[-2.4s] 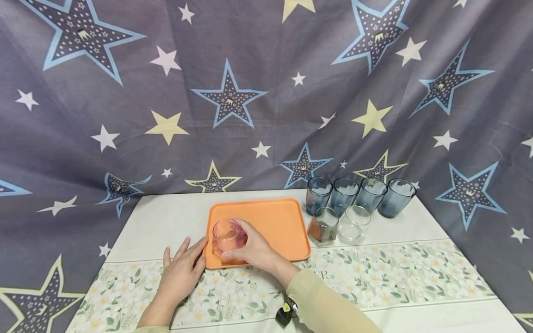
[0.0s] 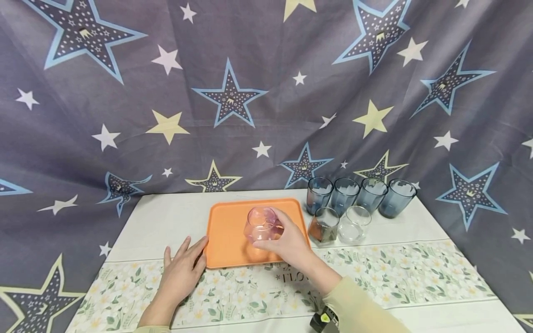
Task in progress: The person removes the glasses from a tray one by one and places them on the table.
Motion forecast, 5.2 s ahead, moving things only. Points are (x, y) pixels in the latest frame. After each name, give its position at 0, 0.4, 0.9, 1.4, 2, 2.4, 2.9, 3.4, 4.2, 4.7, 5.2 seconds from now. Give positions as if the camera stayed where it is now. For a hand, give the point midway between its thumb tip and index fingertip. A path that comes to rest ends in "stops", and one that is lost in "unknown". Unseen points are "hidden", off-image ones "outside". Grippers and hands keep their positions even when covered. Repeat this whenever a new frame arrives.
pink faceted glass: (263, 227) (275, 224) (295, 221) (313, 219) (344, 210) (364, 205) (388, 203) (396, 206) (391, 222) (387, 224) (386, 225)
right hand: (254, 223) (267, 222) (286, 219) (302, 217) (334, 206) (355, 201) (378, 199) (387, 204) (382, 216) (376, 219) (376, 221)

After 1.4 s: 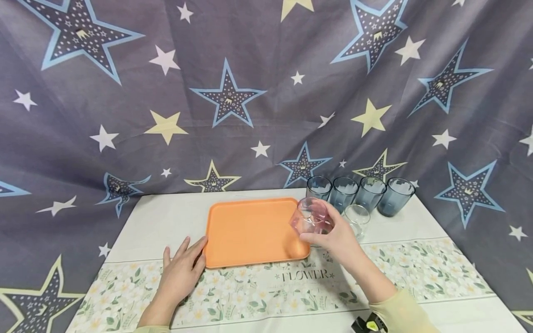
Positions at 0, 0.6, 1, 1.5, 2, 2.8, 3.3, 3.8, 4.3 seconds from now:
pink faceted glass: (312, 218) (343, 209) (362, 204) (386, 202) (394, 205) (389, 221) (385, 223) stops
right hand: (301, 217) (332, 205) (353, 200) (376, 198) (385, 202) (381, 214) (375, 218) stops

